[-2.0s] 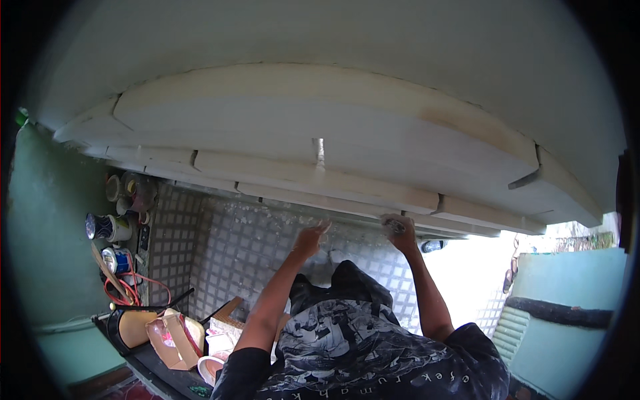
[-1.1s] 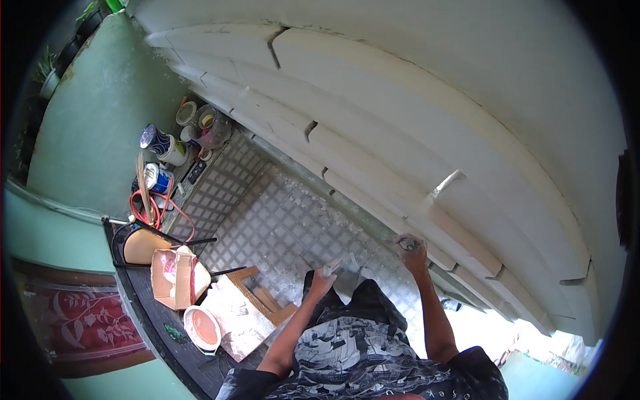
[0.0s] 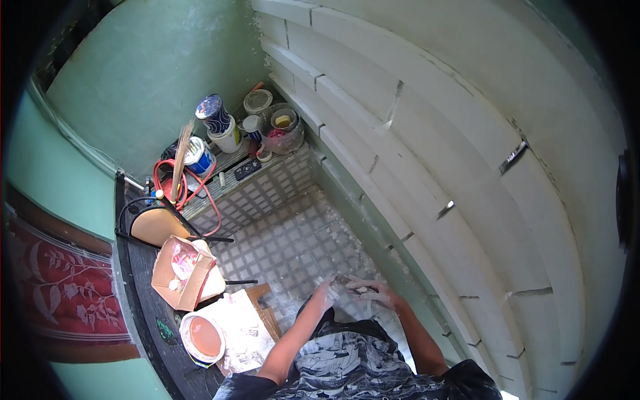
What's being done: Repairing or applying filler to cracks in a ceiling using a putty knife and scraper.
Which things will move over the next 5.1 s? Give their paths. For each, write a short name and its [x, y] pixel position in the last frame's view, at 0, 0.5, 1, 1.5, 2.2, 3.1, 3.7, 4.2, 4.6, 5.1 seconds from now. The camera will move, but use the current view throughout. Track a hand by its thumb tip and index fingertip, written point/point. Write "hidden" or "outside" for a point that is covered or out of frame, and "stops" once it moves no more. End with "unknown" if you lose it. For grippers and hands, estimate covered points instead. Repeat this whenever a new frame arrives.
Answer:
putty knife with dark handle: [356, 285] [346, 261] [346, 204] [361, 192] [328, 146] [321, 128] [316, 136] [302, 103] [290, 85] [287, 84]
small white tubular tool: [329, 290] [309, 256] [312, 169] [334, 124] [297, 87] [280, 71] [273, 70] [274, 76] [268, 73] [219, 28]
left hand: [335, 276]/[337, 275] [315, 248]/[316, 239] [319, 158]/[323, 149] [335, 114]/[337, 115] [301, 77]/[300, 78] [278, 64]/[281, 66] [270, 62]/[275, 65] [275, 69]/[284, 71] [269, 65]/[274, 68] [224, 24]/[222, 25]
right hand: [360, 301]/[351, 287] [346, 276]/[348, 263] [352, 218]/[351, 213] [362, 205]/[361, 203] [325, 155]/[328, 155] [313, 137]/[318, 136] [305, 144]/[312, 144] [299, 106]/[299, 109] [292, 85]/[290, 90] [290, 84]/[286, 89]

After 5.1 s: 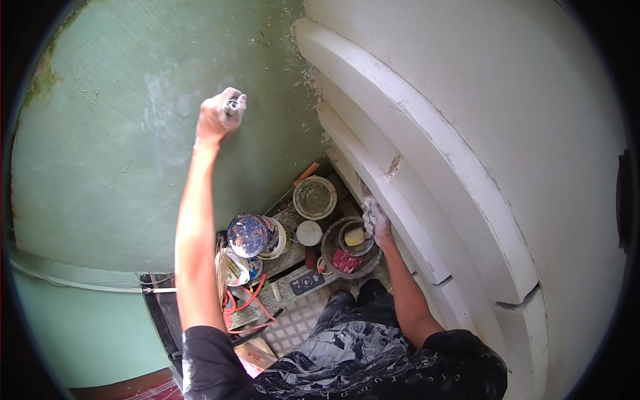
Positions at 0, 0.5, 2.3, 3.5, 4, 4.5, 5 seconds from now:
putty knife with dark handle: [368, 202] [377, 206] [377, 190] [370, 179] [370, 178] [373, 213] [394, 271]
small white tubular tool: [232, 106] [232, 112] hidden [358, 304] [355, 303] [350, 303] [337, 280]
left hand: [243, 96]/[237, 98] [232, 104]/[229, 98] [280, 141]/[270, 135] [361, 303]/[361, 306] [357, 301]/[356, 302] [353, 305]/[352, 301] [345, 282]/[347, 278]
right hand: [374, 205]/[366, 210] [382, 213]/[373, 219] [381, 197]/[372, 205] [379, 184]/[371, 194] [375, 179]/[368, 189] [376, 216]/[371, 224] [390, 275]/[384, 282]

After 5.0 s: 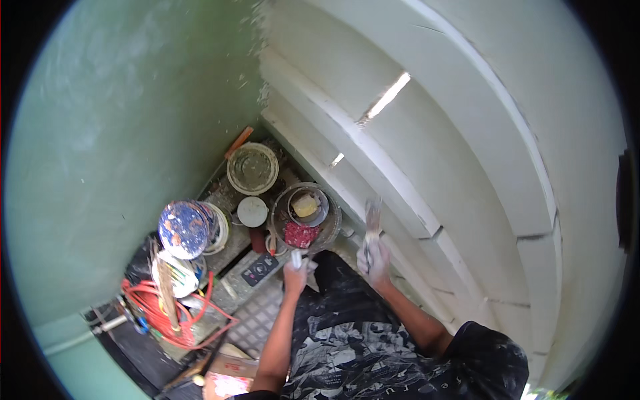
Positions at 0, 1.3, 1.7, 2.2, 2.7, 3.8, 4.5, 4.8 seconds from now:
putty knife with dark handle: [372, 234] [409, 290] [429, 303] [451, 304] [429, 308] [482, 336] [538, 362] [540, 365]
small white tubular tool: [297, 259] [360, 223] [409, 275] [401, 267] [393, 330] [423, 354] [531, 339] [527, 339]
left hand: [308, 259]/[307, 255] [366, 211]/[363, 195] [418, 271]/[409, 251] [411, 265]/[404, 249] [404, 324]/[402, 315] [429, 347]/[422, 348] [532, 329]/[552, 326] [525, 330]/[549, 327]
right hand: [370, 240]/[362, 249] [404, 304]/[407, 294] [431, 311]/[431, 306] [452, 315]/[449, 308] [429, 319]/[425, 318] [480, 347]/[481, 337] [532, 371]/[540, 370] [532, 374]/[538, 377]

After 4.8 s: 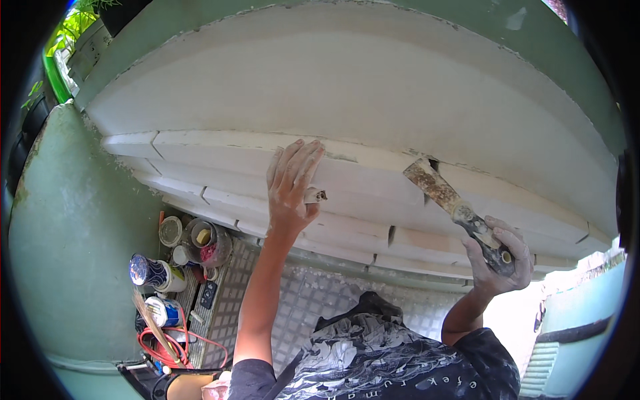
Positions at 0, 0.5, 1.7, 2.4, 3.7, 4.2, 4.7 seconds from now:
putty knife with dark handle: [459, 210] [465, 152] [375, 99] [280, 83] [178, 93] [158, 101] [145, 107]
small white tubular tool: [315, 196] [317, 194] [326, 189] [239, 164] [164, 172] [142, 166] [142, 163]
left hand: [309, 190]/[320, 151] [324, 187]/[316, 148] [320, 192]/[324, 148] [236, 168]/[229, 134] [172, 160]/[164, 141] [147, 156]/[146, 141] [147, 154]/[149, 138]
right hand: [461, 239]/[496, 232] [475, 96]/[516, 105] [370, 42]/[382, 28] [273, 33]/[277, 16] [181, 57]/[167, 53] [154, 73]/[153, 64] [120, 79]/[152, 85]

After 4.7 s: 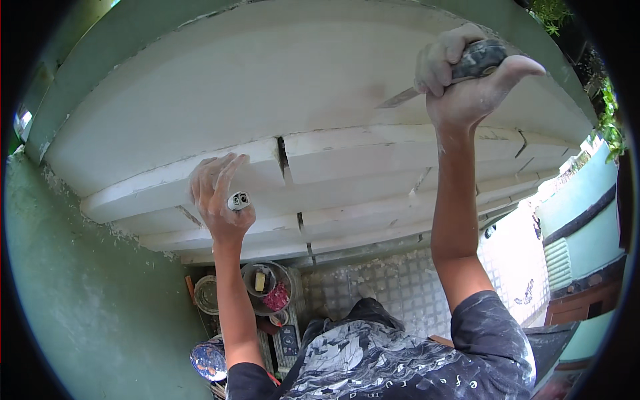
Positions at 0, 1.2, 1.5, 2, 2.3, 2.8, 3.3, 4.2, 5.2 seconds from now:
putty knife with dark handle: [438, 81] [289, 83] [241, 96] [367, 138] [478, 230] [461, 303] [498, 283] [529, 238] [568, 164]
small white tubular tool: [238, 201] [260, 195] [261, 196] [250, 208] [271, 198] [420, 185] [484, 176] [510, 166] [516, 159]
left hand: [250, 182]/[240, 155] [274, 191]/[262, 151] [276, 192]/[262, 152] [259, 188]/[253, 162] [277, 186]/[269, 157] [416, 188]/[433, 159] [482, 175]/[488, 160] [507, 156]/[507, 152] [509, 155]/[515, 154]
right hand: [489, 38]/[429, 52] outside/[294, 45] outside/[248, 54] [467, 62]/[406, 101] [488, 216]/[481, 226] [483, 301]/[478, 299] [513, 291]/[507, 289] [537, 247]/[534, 245] [569, 171]/[574, 173]

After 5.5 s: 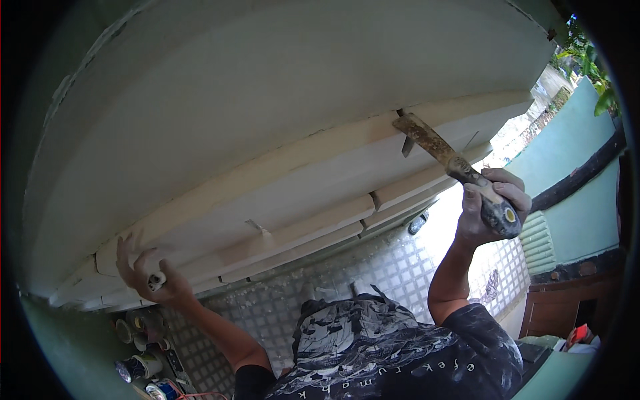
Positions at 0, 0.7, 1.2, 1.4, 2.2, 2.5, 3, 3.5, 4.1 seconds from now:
putty knife with dark handle: [458, 167] [455, 61] [430, 59] [440, 54] [508, 72] [514, 67] [519, 63] [530, 71] [530, 77]
small white tubular tool: [156, 281] [202, 258] [205, 255] [204, 258] [205, 260] [202, 257] [200, 257] stops
left hand: [154, 257]/[152, 254] [202, 227]/[207, 244] [202, 225]/[206, 241] [200, 229]/[206, 244] [200, 231]/[205, 246] [199, 228]/[204, 244] [196, 230]/[200, 244] stops
right hand: [470, 184]/[497, 185] [481, 15]/[529, 12] [446, 9]/outside [457, 6]/outside [528, 43]/[553, 44] [523, 37]/[542, 33] [541, 46]/[555, 45] [546, 56]/[558, 55] [533, 56]/[548, 51]

